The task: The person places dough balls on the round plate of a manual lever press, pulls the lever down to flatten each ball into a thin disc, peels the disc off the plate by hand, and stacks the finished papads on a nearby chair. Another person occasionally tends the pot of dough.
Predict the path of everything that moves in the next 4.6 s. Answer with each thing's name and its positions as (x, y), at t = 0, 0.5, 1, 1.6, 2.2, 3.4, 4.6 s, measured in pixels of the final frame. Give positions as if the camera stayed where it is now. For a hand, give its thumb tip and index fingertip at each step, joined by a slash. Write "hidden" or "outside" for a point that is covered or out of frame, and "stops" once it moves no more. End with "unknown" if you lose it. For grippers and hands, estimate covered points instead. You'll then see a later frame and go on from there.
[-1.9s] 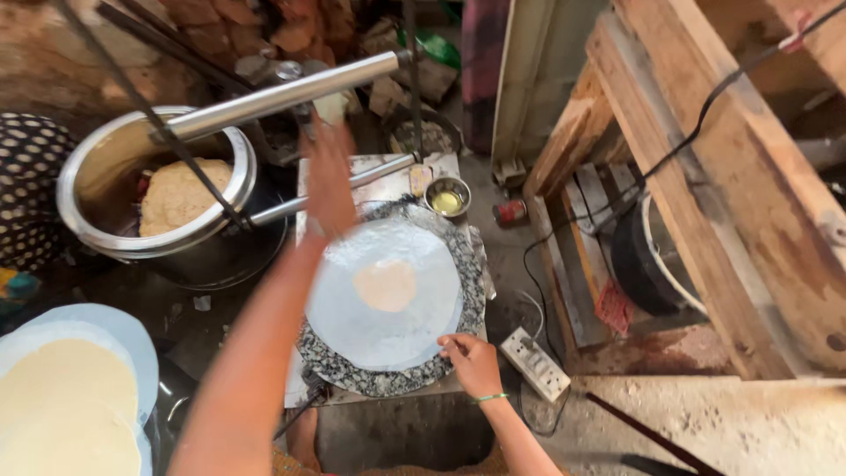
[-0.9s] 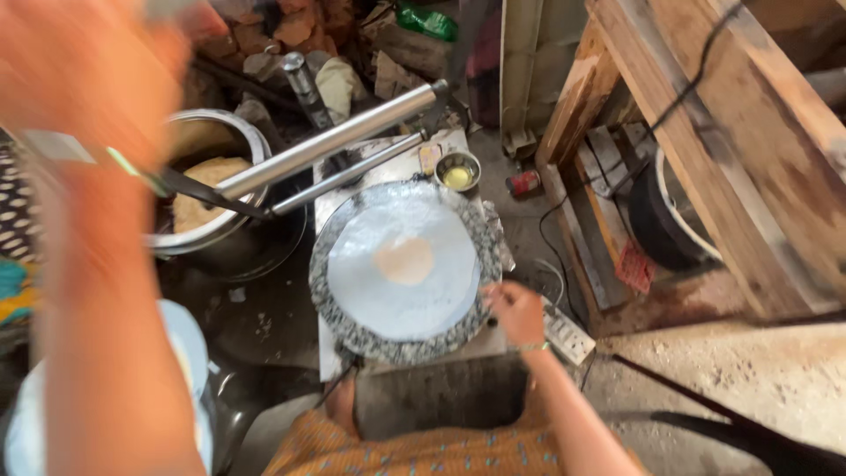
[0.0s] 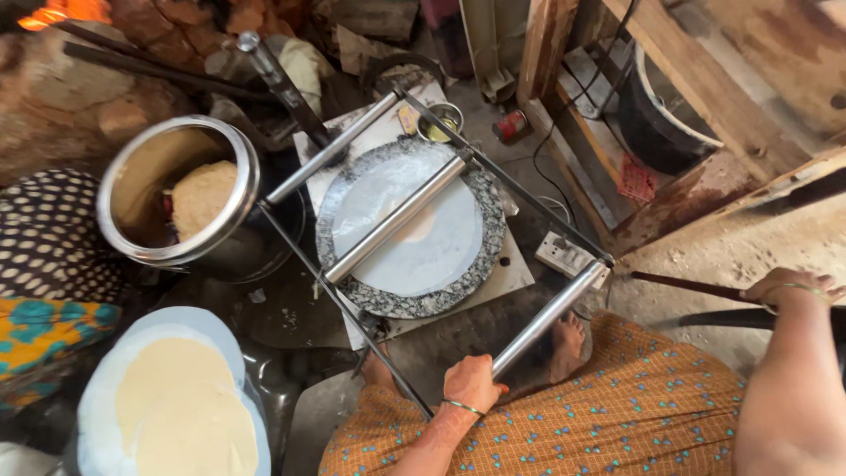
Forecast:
dark metal lever rod: (701, 287) (721, 291) (654, 266) (669, 270) (641, 276) (635, 281) (710, 286)
left hand: (506, 391)/(487, 374) (506, 388)/(489, 374) (508, 375)/(493, 361) (519, 367)/(503, 355) (524, 365)/(498, 359) (516, 365)/(488, 359) (529, 365)/(500, 361)
right hand: (736, 290)/(775, 270) (747, 297)/(756, 293) (650, 261)/(656, 258) (669, 260)/(678, 257) (664, 277)/(667, 272) (634, 272)/(642, 271) (788, 287)/(800, 286)

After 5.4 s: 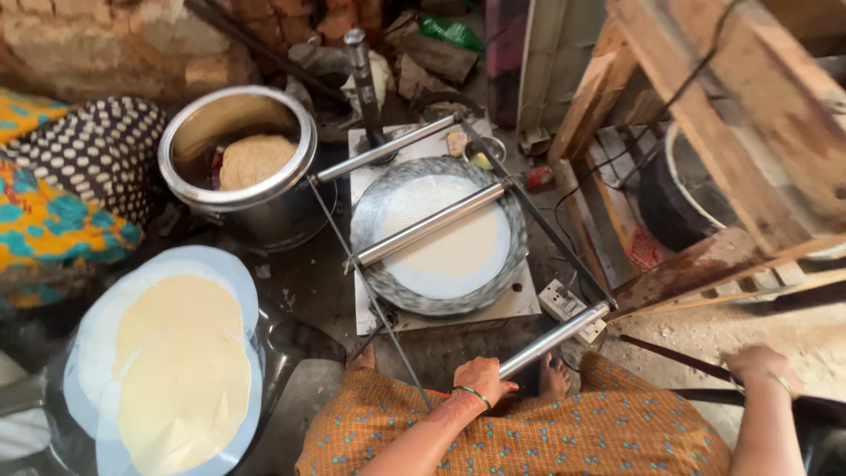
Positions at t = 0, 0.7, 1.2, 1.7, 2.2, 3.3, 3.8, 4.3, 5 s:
steel roller press frame: (431, 223) (400, 118) (369, 85) (344, 59) stops
round translucent plastic sheet: (439, 235) (439, 235) (425, 237) (431, 223) (381, 236) (371, 257) (458, 252) (428, 236) (451, 223)
round translucent plastic sheet: hidden hidden hidden (486, 207) (486, 207) (448, 222) (515, 180) (383, 251) (162, 371)
flattened dough disc: (443, 231) (443, 231) (443, 231) (443, 231) (443, 231) (451, 222) (521, 180) (390, 250) (161, 372)
left hand: (518, 389)/(495, 377) outside/(331, 30) unknown
right hand: (722, 350)/(747, 354) (488, 266)/(499, 260) (460, 284)/(469, 287) (454, 275)/(460, 272) (421, 290)/(424, 279) (450, 264)/(444, 247) (552, 185)/(552, 187) unknown

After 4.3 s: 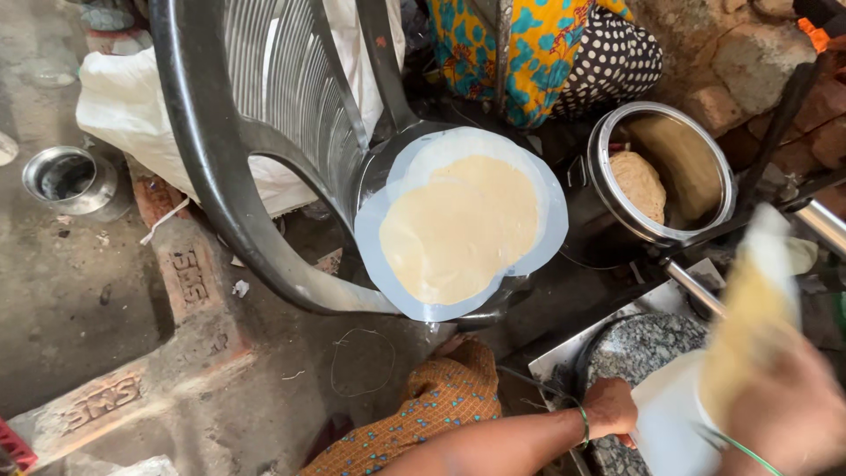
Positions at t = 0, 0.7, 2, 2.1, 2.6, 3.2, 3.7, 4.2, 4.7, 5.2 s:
round translucent plastic sheet: (677, 416) (696, 434) (672, 419) stops
round translucent plastic sheet: (634, 368) (443, 205) (443, 205) (443, 205) (443, 205) (443, 205) (443, 205) hidden hidden hidden
flattened dough disc: (635, 373) (442, 205) (442, 205) (442, 205) (442, 205) (442, 205) (442, 205) hidden hidden hidden
left hand: (636, 409)/(636, 424) (644, 408)/(642, 416) (617, 417)/(621, 383) (620, 443)/(630, 390) (591, 475)/(619, 413) (602, 452)/(617, 385) (586, 415)/(616, 371) (594, 452)/(626, 404) outside outside

